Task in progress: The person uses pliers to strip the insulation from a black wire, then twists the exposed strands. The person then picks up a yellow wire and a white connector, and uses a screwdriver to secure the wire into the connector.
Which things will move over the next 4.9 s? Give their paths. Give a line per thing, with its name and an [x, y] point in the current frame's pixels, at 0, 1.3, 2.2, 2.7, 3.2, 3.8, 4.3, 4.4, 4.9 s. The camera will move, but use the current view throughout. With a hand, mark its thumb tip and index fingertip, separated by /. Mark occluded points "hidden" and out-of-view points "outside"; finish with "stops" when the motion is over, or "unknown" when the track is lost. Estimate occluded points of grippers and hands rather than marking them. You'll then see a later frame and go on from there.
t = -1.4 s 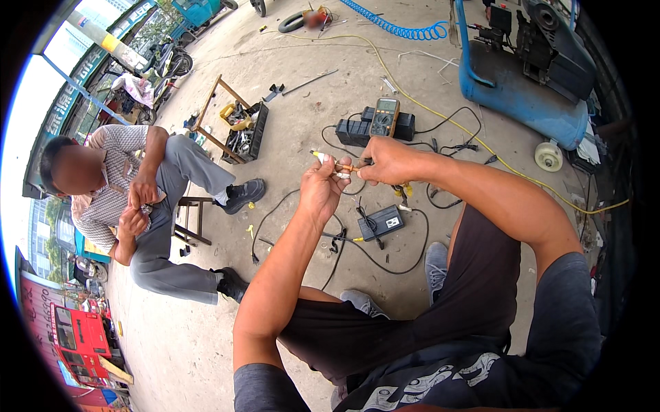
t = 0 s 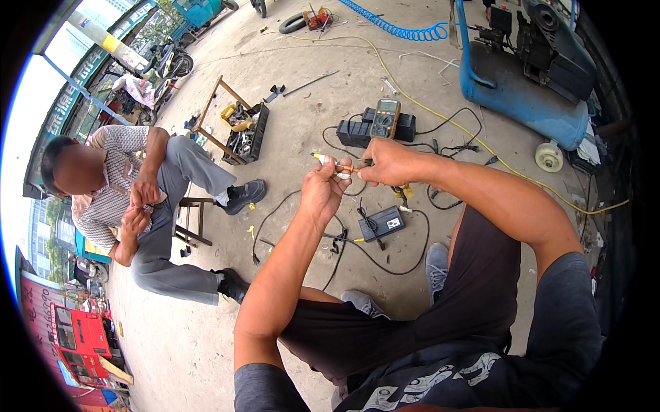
white squeeze tube with yellow tip: [328, 163] [328, 161] [339, 160] [343, 163] stops
short orange lead with black end: [346, 169] [349, 169] [358, 188] [358, 191] [359, 193] stops
left hand: [328, 157]/[335, 160] [330, 154]/[336, 157] [341, 164]/[342, 159] [341, 168]/[342, 161] stops
right hand: [362, 176]/[372, 180] [363, 176]/[371, 180] [352, 154]/[363, 167] [362, 156]/[373, 165] [363, 161]/[370, 164] [362, 162]/[369, 164] [361, 163]/[365, 165] [362, 162]/[367, 164] [364, 162]/[372, 166]

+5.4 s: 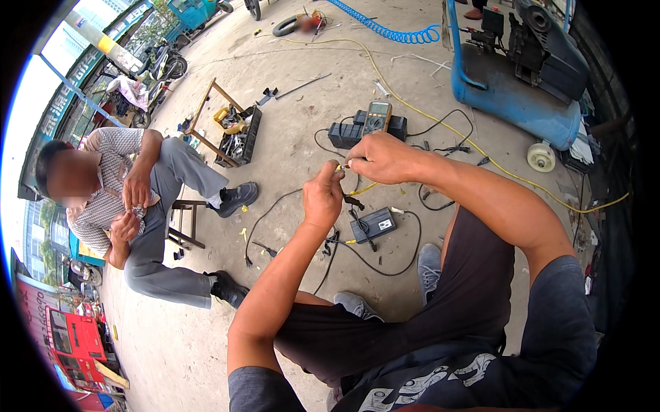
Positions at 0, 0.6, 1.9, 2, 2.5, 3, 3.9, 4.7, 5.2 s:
black wire connector with yellow tape: [348, 166] [349, 167] [348, 168] [348, 168] [348, 168] [349, 167] [349, 167] [359, 150] [356, 149]
short orange lead with black end: [352, 200] [354, 203] [354, 204] [354, 204] [354, 205] [353, 207] [354, 207] [358, 199] [367, 203]
left hand: [333, 173]/[336, 166] [334, 175]/[336, 168] [336, 175]/[337, 167] [336, 175]/[337, 167] [334, 174]/[335, 167] [338, 175]/[336, 169] [338, 175]/[337, 169] [340, 170]/[341, 168] [351, 169]/[354, 165]
right hand: [356, 165]/[361, 168] [357, 166]/[361, 170] [359, 166]/[367, 171] [359, 166]/[367, 171] [359, 167]/[366, 171] [355, 167]/[364, 167] [356, 167]/[364, 170] [353, 160]/[352, 153] [345, 161]/[338, 154]

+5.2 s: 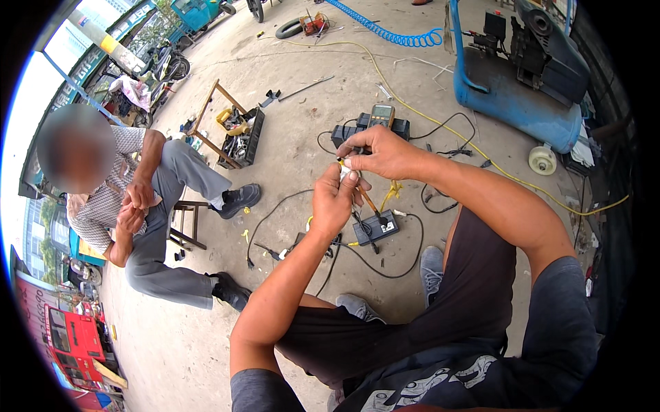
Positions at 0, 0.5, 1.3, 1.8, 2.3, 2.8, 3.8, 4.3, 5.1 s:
white squeeze tube with yellow tip: [345, 171] [342, 173] [339, 176] [340, 177] [345, 181] [338, 172] [323, 172] [325, 181] [320, 177]
black wire connector with yellow tape: [361, 151] [360, 158] [360, 158] [361, 156] [364, 152] [362, 157] [386, 170] [393, 171] [397, 172]
short orange lead with black end: [371, 205] [369, 196] [369, 189] [369, 193] [360, 202] [349, 212] stops
left hand: [356, 171]/[358, 167] [354, 171]/[354, 166] [364, 180]/[352, 159] [366, 183]/[353, 166] [371, 202]/[346, 160] [344, 175]/[342, 163] [327, 173]/[325, 167] [309, 165]/[310, 160] [299, 160]/[301, 156]
right hand: [350, 163]/[343, 156] [352, 171]/[341, 166] [352, 170]/[340, 166] [351, 169]/[342, 163] [352, 167]/[342, 161] [349, 174]/[338, 167] [370, 156]/[371, 160] [394, 173]/[395, 171] [401, 176]/[400, 175]

